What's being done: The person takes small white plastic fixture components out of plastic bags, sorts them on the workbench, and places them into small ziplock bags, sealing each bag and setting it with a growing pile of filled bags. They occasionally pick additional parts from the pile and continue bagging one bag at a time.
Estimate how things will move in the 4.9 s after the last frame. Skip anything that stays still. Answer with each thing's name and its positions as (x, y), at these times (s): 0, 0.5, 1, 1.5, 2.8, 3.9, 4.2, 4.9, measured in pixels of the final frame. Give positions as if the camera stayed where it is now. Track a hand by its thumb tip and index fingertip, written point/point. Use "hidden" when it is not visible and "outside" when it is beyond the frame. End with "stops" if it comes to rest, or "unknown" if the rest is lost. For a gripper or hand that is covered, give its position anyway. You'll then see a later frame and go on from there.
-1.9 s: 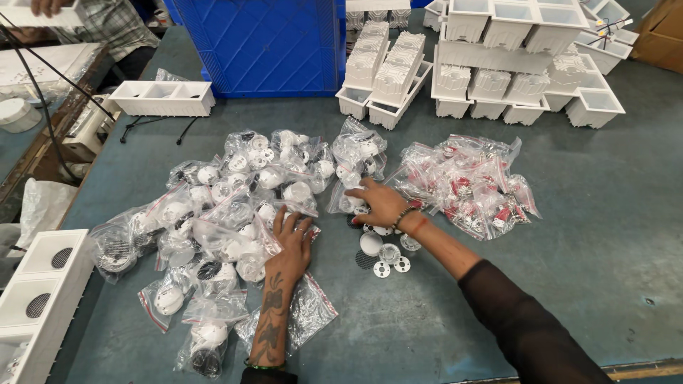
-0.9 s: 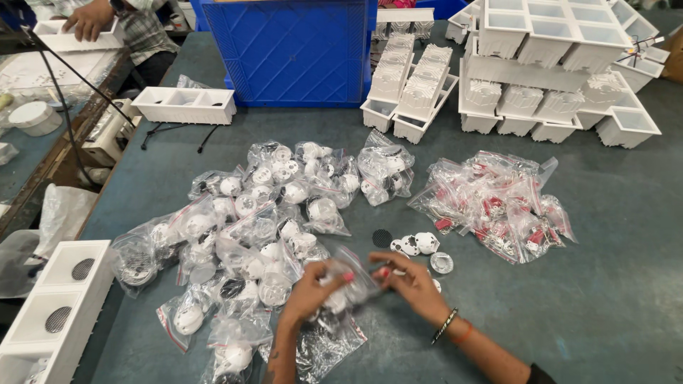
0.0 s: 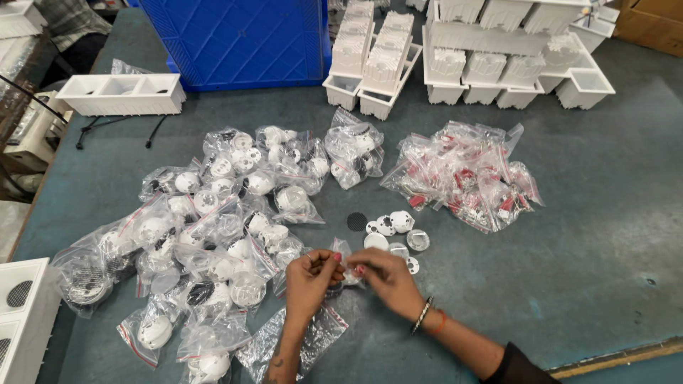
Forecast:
ziplock bag of white and black round parts: (345, 267) (353, 271) (355, 279) (352, 278) (350, 275) (365, 244) (387, 237) (378, 236)
left hand: (335, 256)/(340, 260) (344, 260)/(348, 264) (354, 273)/(349, 270) (355, 266)/(349, 274) (378, 280)/(368, 285) (344, 227)/(343, 221) (379, 228)/(378, 223) (360, 212)/(357, 205)
right hand: (366, 273)/(350, 264) (364, 270)/(358, 271) (372, 260)/(365, 257) (358, 282)/(357, 270) (366, 280)/(364, 258) (385, 250)/(376, 222) (391, 252)/(381, 206) (383, 239)/(388, 206)

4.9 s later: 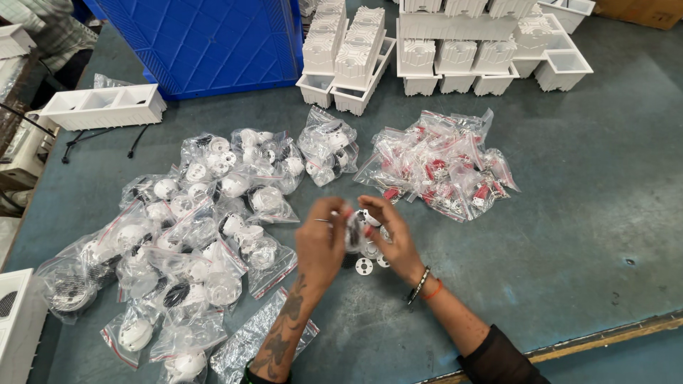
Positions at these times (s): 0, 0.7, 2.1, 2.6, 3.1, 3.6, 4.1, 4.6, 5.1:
ziplock bag of white and black round parts: (355, 230) (331, 240) (349, 239) (319, 256) (336, 238) (311, 287) (273, 330) (288, 321) (275, 333)
left hand: (335, 208)/(332, 201) (299, 214)/(304, 216) (337, 214)/(337, 210) (298, 223)/(298, 217) (309, 248)/(294, 219) (268, 281)/(271, 290) (238, 354)/(224, 360) (271, 295)/(271, 287) (318, 304)/(312, 285)
right hand: (363, 234)/(366, 200) (355, 241)/(347, 227) (373, 228)/(364, 217) (358, 237)/(350, 209) (368, 227)/(362, 215) (341, 259)/(332, 250) (297, 303)/(287, 257) (306, 299)/(297, 265) (301, 257)/(292, 247)

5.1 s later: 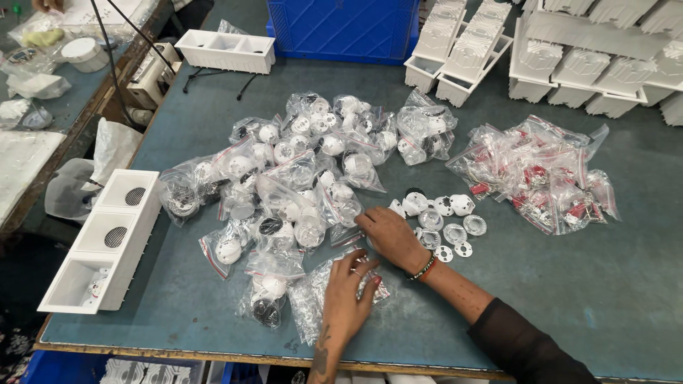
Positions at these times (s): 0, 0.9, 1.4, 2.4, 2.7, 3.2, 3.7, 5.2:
ziplock bag of white and clear round parts: (343, 217) (356, 233) (359, 243) (364, 236) (367, 242) (378, 240) (403, 232) (419, 214)
left hand: (373, 279)/(372, 260) (351, 259)/(351, 263) (360, 272)/(356, 277) (362, 267)/(362, 270) (359, 271)/(358, 279) (396, 281)/(386, 282) (360, 233)/(360, 214) (402, 217)/(395, 193)
right hand: (363, 232)/(357, 221) (368, 267)/(367, 251) (369, 270)/(366, 270) (370, 267)/(368, 262) (371, 257)/(369, 257) (379, 248)/(377, 231) (408, 218)/(397, 221) (419, 217)/(413, 208)

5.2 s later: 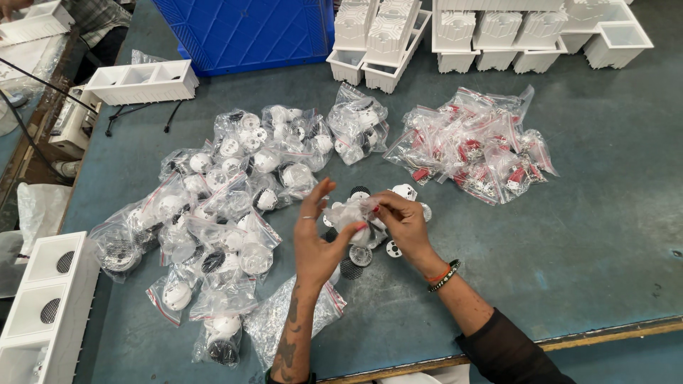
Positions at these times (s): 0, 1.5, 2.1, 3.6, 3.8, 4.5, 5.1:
ziplock bag of white and clear round parts: (352, 218) (299, 223) (298, 223) (304, 287) (298, 300) (324, 291) (327, 295)
ziplock bag of white parts and clear lenses: (256, 257) (256, 257) (256, 257) (256, 257) (256, 257) (256, 257) (277, 243)
translucent round plastic disc: hidden (405, 228) (401, 220) (321, 231) stops
left hand: (349, 218)/(336, 196) (288, 215)/(291, 210) (285, 216)/(289, 212) (259, 304)/(259, 301) (258, 317)/(251, 317) (308, 266)/(312, 259) (309, 264)/(313, 258)
right hand: (374, 209)/(366, 203) (412, 236)/(407, 214) (422, 215)/(404, 200) (330, 262)/(330, 253) (327, 275)/(323, 254) (328, 274)/(325, 252) (301, 229)/(301, 231)

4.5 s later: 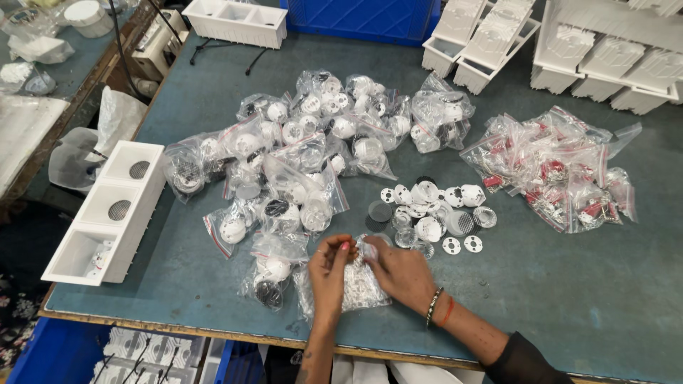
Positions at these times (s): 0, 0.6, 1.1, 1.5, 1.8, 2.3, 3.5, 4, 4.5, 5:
ziplock bag of white parts and clear lenses: (316, 213) (336, 211) (348, 231) (348, 228) (350, 227) (350, 228) (354, 231) (353, 230) (359, 232) (361, 233)
left hand: (347, 244)/(351, 238) (346, 242)/(350, 238) (347, 245)/(347, 240) (346, 240)/(345, 246) (346, 245)/(345, 245) (353, 253)/(352, 250) (360, 255)/(362, 253) (359, 255)/(361, 253) (356, 257)/(360, 257) (358, 252)/(357, 263)
right hand: (365, 257)/(367, 235) (349, 206)/(347, 208) (354, 256)/(358, 249) (360, 250)/(360, 238) (360, 257)/(356, 245) (366, 250)/(363, 241) (367, 246)/(364, 249) (367, 247)/(364, 245) (366, 248)/(369, 256) (367, 256)/(369, 252)

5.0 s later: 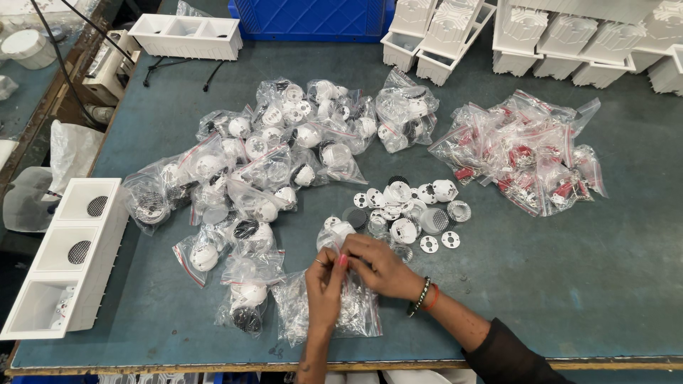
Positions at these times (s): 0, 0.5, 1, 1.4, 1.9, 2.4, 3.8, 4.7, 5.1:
ziplock bag of white parts and clear lenses: (336, 242) (337, 252) (345, 248) (370, 228) (382, 209) (390, 202) (412, 179) (353, 222) (319, 292)
left hand: (341, 258)/(342, 269) (325, 251)/(328, 263) (371, 260)/(363, 267) (331, 236)/(329, 224) (358, 210)/(355, 196) (382, 185)/(375, 176) (399, 159)/(401, 154) (310, 248)/(298, 241) (277, 319)/(266, 309)
right hand: (349, 261)/(351, 257) (351, 250)/(356, 256) (355, 252)/(347, 223) (378, 222)/(384, 220) (401, 198)/(398, 188) (411, 196)/(407, 177) (420, 187)/(419, 167) (393, 201)/(389, 186) (357, 269)/(353, 226)

